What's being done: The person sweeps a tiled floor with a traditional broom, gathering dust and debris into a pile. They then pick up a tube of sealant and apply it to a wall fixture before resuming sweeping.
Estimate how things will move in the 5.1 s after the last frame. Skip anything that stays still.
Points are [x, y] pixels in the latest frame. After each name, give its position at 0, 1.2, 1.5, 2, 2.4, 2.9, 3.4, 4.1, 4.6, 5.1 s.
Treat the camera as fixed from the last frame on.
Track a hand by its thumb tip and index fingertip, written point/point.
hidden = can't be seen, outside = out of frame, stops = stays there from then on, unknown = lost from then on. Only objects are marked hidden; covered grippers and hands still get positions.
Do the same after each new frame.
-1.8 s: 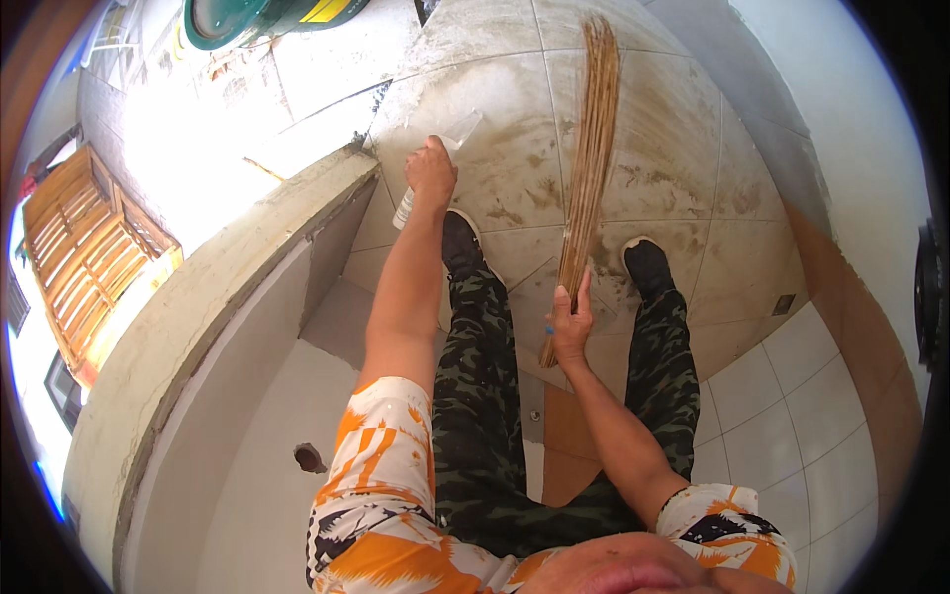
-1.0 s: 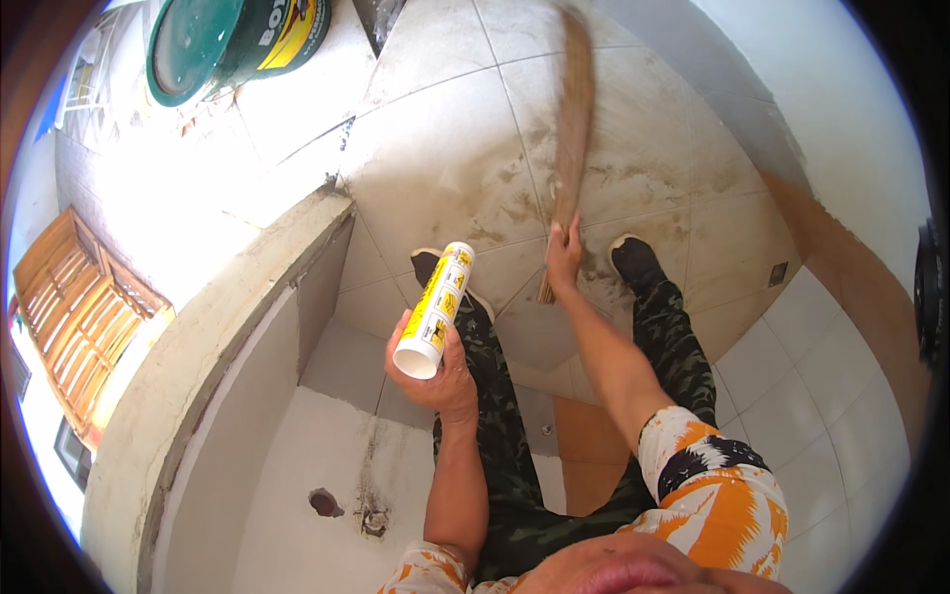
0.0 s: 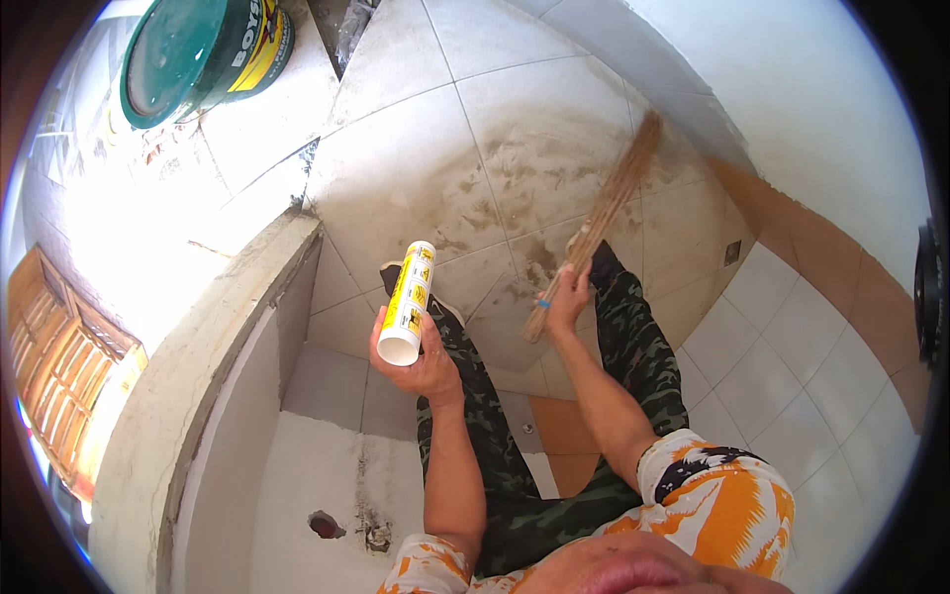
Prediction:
brown stick broom: [597, 226] [446, 176] [383, 235] [386, 208] [454, 169] [418, 181] [476, 182] [509, 124] [442, 180] [467, 171]
white and yellow sealant tube: [408, 301] [376, 313] [374, 315] [376, 314] [375, 306] [376, 303] [373, 306] [382, 307] [397, 302] [399, 295]
left hand: [423, 320]/[382, 323] [401, 322]/[354, 336] [405, 321]/[355, 338] [403, 318]/[356, 333] [403, 316]/[354, 329] [404, 312]/[355, 326] [402, 310]/[351, 326] [416, 311]/[363, 324] [426, 306]/[373, 316] [428, 304]/[373, 313]
right hand: [565, 266]/[582, 256] [479, 246]/[484, 216] [489, 300]/[478, 270] [468, 265]/[458, 232] [496, 228]/[502, 198] [468, 241]/[470, 210] [547, 257]/[540, 223] [598, 173]/[570, 137] [539, 236]/[524, 202] [498, 239]/[509, 206]

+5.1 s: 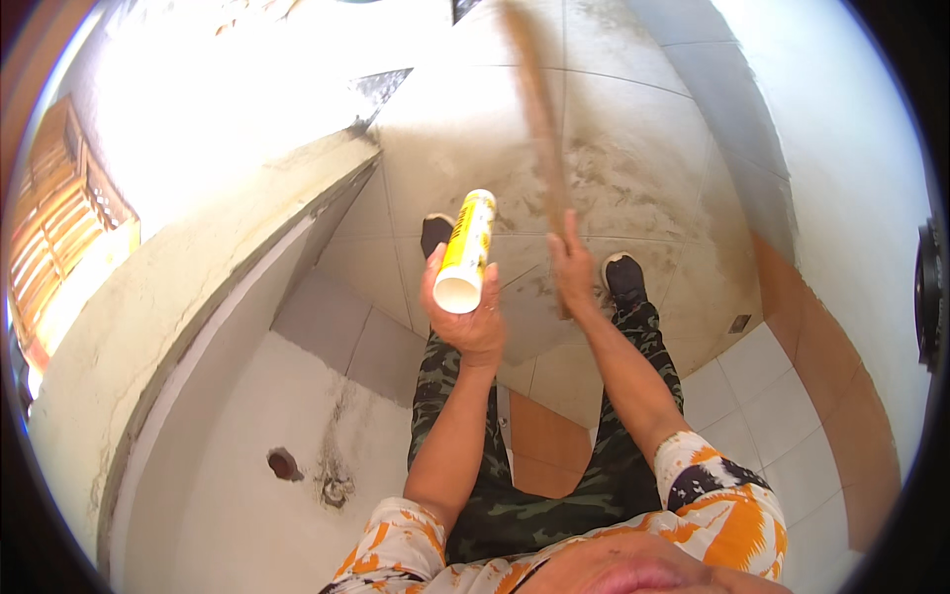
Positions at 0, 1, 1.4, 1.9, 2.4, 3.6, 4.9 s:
brown stick broom: [549, 156] [565, 162] [684, 313] [670, 222] [709, 309] [717, 302] [692, 425]
white and yellow sealant tube: [468, 249] [469, 236] [510, 227] [517, 230] [518, 226] [524, 229] hidden
left hand: [492, 268]/[434, 259] [479, 258]/[428, 248] [518, 253]/[471, 237] [520, 252]/[482, 239] [525, 251]/[484, 234] [530, 255]/[490, 236] unknown
right hand: [555, 231]/[575, 204] [548, 228]/[567, 218] [663, 323]/[659, 318] [655, 277]/[656, 273] [700, 359]/[701, 345] [704, 343]/[711, 341] [685, 421]/[672, 416]

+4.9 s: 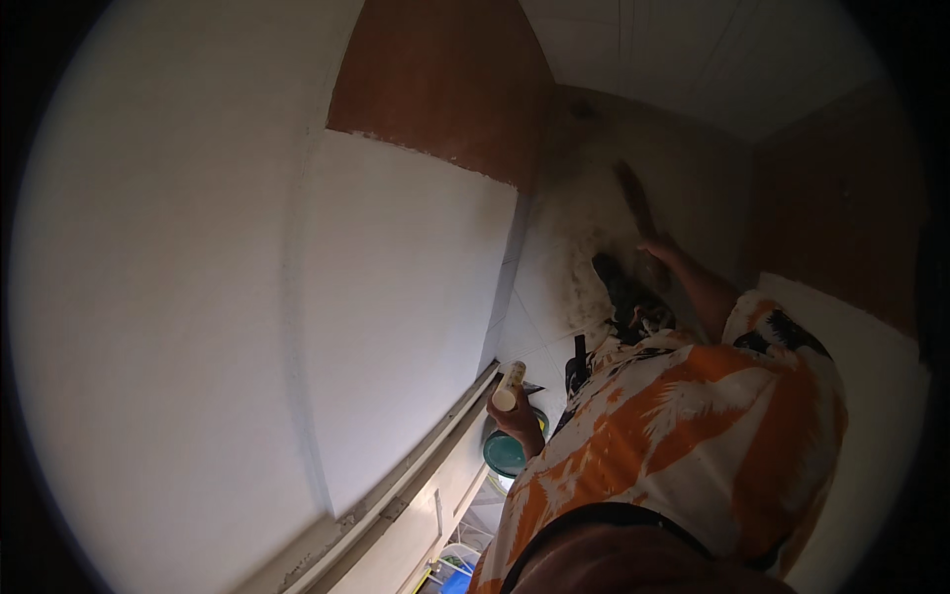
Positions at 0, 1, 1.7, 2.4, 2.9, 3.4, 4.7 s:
brown stick broom: [643, 220] [693, 331] [651, 350] [635, 327] [611, 334] [577, 296] [653, 273]
white and yellow sealant tube: [509, 386] [579, 278] [641, 316] [628, 310] [602, 285] [579, 303] [581, 301]
left hand: [519, 388]/[493, 393] [589, 289]/[575, 266] [647, 324]/[643, 307] [647, 306]/[642, 292] [606, 285]/[597, 271] [577, 307]/[560, 296] [581, 311]/[565, 301]
right hand: [638, 247]/[644, 249] [678, 347]/[682, 348] [622, 355]/[632, 366] [599, 340]/[617, 343] [580, 355]/[598, 357] [556, 344]/[571, 337] [631, 290]/[648, 286]

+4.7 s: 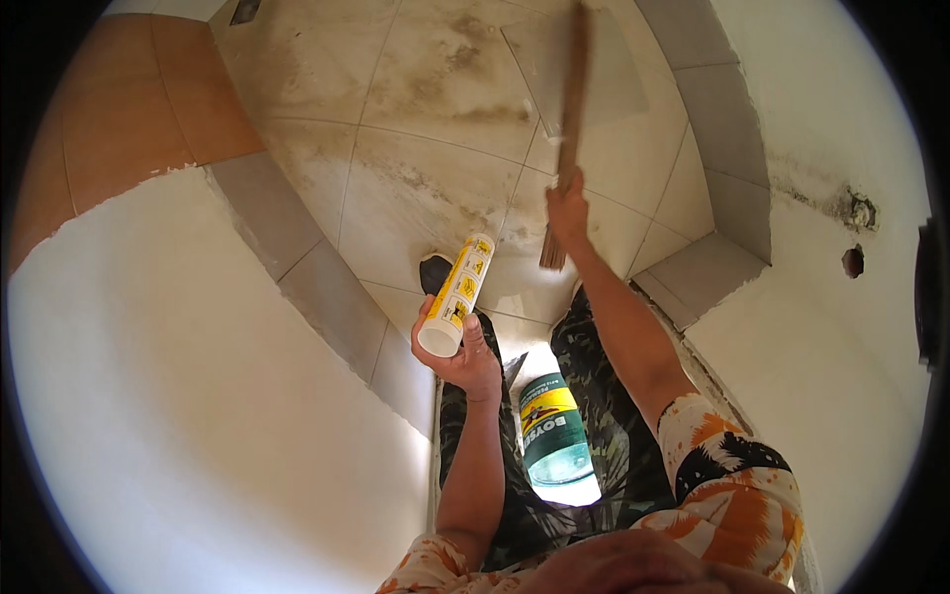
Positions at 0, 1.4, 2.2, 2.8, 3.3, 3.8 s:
brown stick broom: [570, 137] [579, 112] [568, 73] [561, 111] [404, 154] [479, 148]
white and yellow sealant tube: [457, 293] [442, 275] [452, 266] [418, 251] [403, 285] [379, 305]
left hand: [471, 319]/[424, 313] [462, 294]/[412, 296] [464, 283]/[418, 280] [440, 268]/[391, 274] [419, 310]/[374, 320] [391, 321]/[356, 336]
right hand: [547, 189]/[572, 166] [573, 173]/[596, 136] [559, 105]/[576, 77] [550, 196]/[580, 158] [415, 213]/[432, 181] [478, 216]/[495, 174]

